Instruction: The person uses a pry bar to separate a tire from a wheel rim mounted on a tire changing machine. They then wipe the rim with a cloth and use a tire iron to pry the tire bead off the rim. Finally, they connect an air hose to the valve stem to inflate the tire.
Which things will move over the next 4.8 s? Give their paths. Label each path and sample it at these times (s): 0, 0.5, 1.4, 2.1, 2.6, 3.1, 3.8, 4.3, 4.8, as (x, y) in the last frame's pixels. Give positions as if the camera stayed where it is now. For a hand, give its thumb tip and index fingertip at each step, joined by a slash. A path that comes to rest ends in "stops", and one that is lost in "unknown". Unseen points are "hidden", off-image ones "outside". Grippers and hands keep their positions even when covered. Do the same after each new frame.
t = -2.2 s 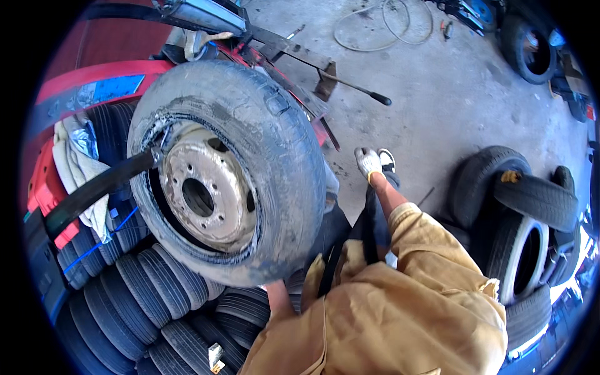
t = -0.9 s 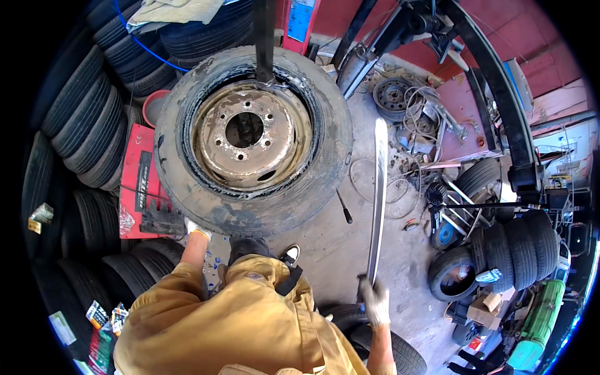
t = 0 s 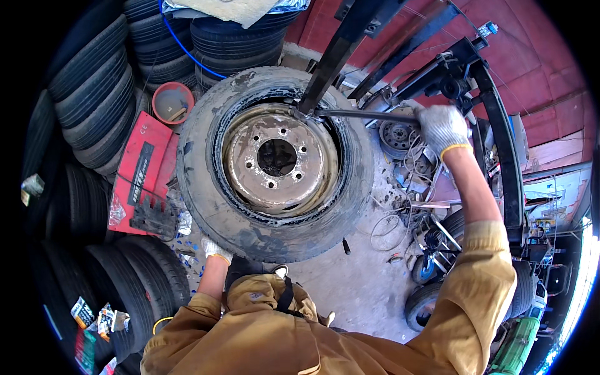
long steel pry bar: (375, 115) (373, 120) (367, 171) (370, 102) (348, 136) (347, 154) (380, 152) (325, 134) (389, 144)
right hand: (425, 120)/(425, 118) (420, 126)/(418, 122) (371, 209)/(374, 208) (408, 108)/(413, 103) (370, 152)/(371, 157) (363, 181)/(366, 177) (438, 179)/(434, 161) (341, 130)/(340, 126) (430, 150)/(431, 143)

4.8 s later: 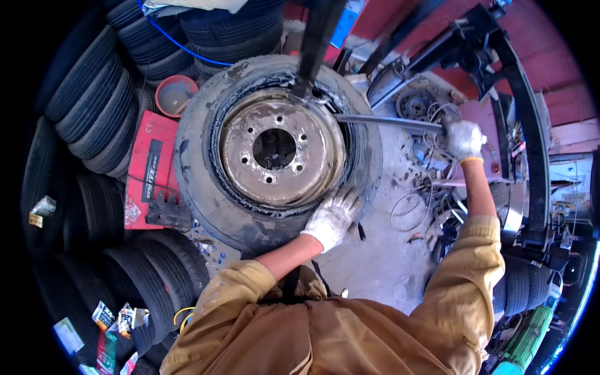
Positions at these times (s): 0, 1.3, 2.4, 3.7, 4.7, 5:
worn tire on steel wheel rim: (278, 155) (282, 154) (282, 150) (295, 165) (285, 158) (284, 157)
long steel pry bar: (398, 123) (385, 129) (384, 122) (348, 120) (383, 124) (381, 122)
left hand: (353, 224)/(360, 198) (383, 146)/(376, 143) (381, 145)/(375, 140) (377, 139)/(369, 137) (384, 153)/(378, 147) (384, 151)/(379, 146)
right hand: (445, 128)/(447, 120) (421, 139)/(423, 137) (421, 131)/(423, 128) (425, 123)/(425, 117) (420, 134)/(422, 131) (420, 131)/(422, 128)

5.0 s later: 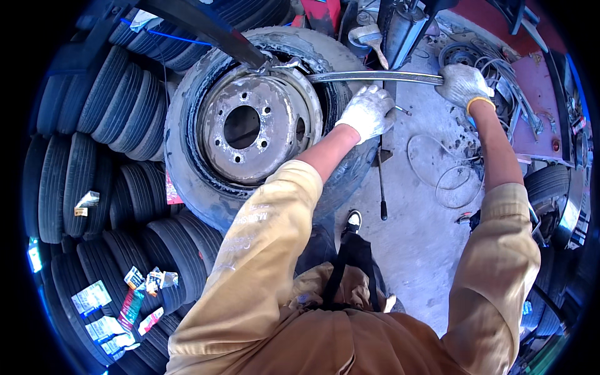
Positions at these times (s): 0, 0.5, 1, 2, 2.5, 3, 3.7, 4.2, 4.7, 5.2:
worn tire on steel wheel rim: (267, 129) (267, 130) (271, 132) (267, 135) (264, 135) (263, 136) (261, 140) (262, 140) (265, 135) (264, 128)
long steel pry bar: (386, 76) (392, 84) (391, 112) (383, 161) (378, 182) (364, 200) (327, 233) (312, 247) (338, 287) (380, 282)
left hand: (393, 114)/(387, 107) (378, 133)/(378, 125) (365, 170)/(370, 160) (364, 179)/(360, 174) (344, 201)/(343, 197) (321, 215)/(319, 211) (281, 231)/(281, 227) (252, 229)/(252, 226) (234, 216)/(236, 208) (223, 185)/(222, 178)
right hand: (442, 85)/(447, 81) (450, 90)/(454, 87) (451, 125)/(452, 123) (438, 185)/(440, 179) (427, 204)/(430, 199) (411, 225)/(416, 221) (360, 269)/(369, 268) (339, 277)/(349, 270) (361, 322)/(371, 310) (351, 322)/(354, 300)

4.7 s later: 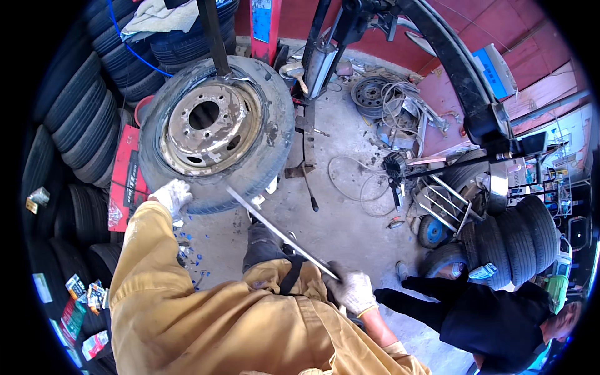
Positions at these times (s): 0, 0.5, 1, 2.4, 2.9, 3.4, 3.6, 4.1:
worn tire on steel wheel rim: (217, 134) (213, 136) (216, 134) (212, 135) (218, 132) (220, 135) (225, 131) (230, 127)
long steel pry bar: (291, 244) (320, 112) (273, 97) outside (288, 106) (399, 62) (296, 101) (307, 138)
left hand: (182, 210)/(185, 201) (172, 189)/(171, 184) (160, 171)/(158, 168) (170, 180)/(155, 179) (171, 176)/(157, 178) (173, 176)/(158, 188) (168, 167)/(153, 176) (199, 178)/(184, 194)
right hand: (325, 276)/(330, 264) (312, 192)/(308, 183) (270, 142)/(277, 147) (306, 12)/(302, 34) (292, 156)/(299, 161) (310, 96)/(315, 98) (297, 154)/(303, 168) (301, 166)/(307, 159)

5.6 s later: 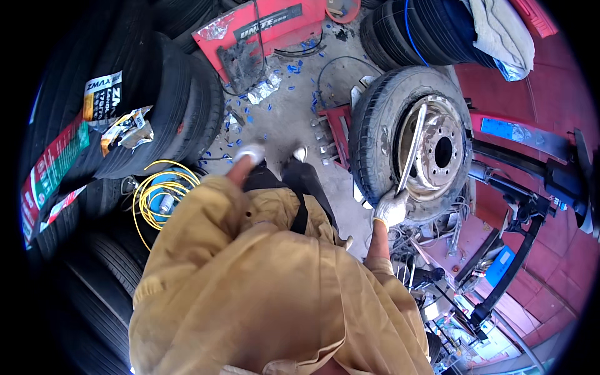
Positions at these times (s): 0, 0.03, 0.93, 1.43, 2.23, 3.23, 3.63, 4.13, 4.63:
long steel pry bar: (411, 159) (411, 159) (394, 172) (391, 174) (390, 169) (337, 245) (333, 222) (337, 179) hidden
left hand: (268, 147)/(265, 145) (253, 144)/(250, 145) (249, 118)/(245, 120) (244, 131)/(239, 131) (285, 132)/(282, 134) (398, 187)/(396, 175) (441, 172)/(445, 158) (442, 177)/(445, 159) (437, 171)/(441, 155)
right hand: (395, 188)/(403, 191) (395, 190)/(403, 192) (388, 194)/(392, 195) (386, 190)/(390, 190) (388, 188)/(389, 187) (327, 257)/(330, 256) (324, 229)/(320, 229) (342, 178)/(340, 175) (354, 206)/(352, 202)

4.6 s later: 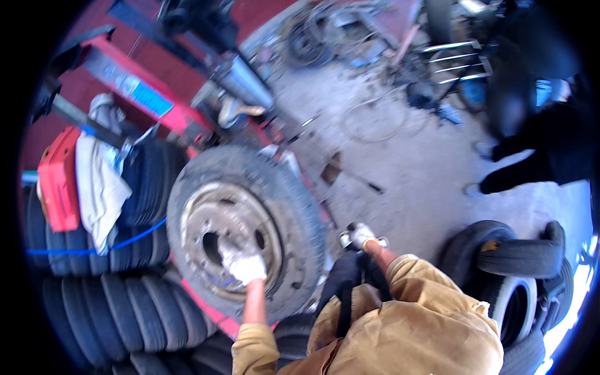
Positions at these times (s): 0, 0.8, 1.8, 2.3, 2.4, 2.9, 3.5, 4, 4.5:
tire inflator gauge with black hose: (427, 98) (389, 74) (404, 144) (423, 141) (425, 136) (429, 134) (427, 136) (464, 192) (423, 270)
long reddish air hose: (380, 117) (380, 117) (380, 117) (380, 117) (380, 117) (406, 96) (443, 180) (461, 160) (501, 146)
left hand: (239, 234)/(223, 233) (401, 180)/(377, 171) (425, 116)/(418, 120) (410, 125)/(418, 138) (414, 126)/(421, 136) (413, 119)/(421, 127) (440, 87)/(446, 101) (513, 175)/(507, 188) (483, 279)/(474, 264)
right hand: (351, 229)/(350, 227) (484, 53)/(485, 39) (443, 81)/(440, 81) (439, 130)/(441, 135) (438, 120)/(441, 124) (423, 83)/(423, 86) (483, 152)/(479, 143) (486, 105)/(472, 114) (491, 139)/(478, 138)

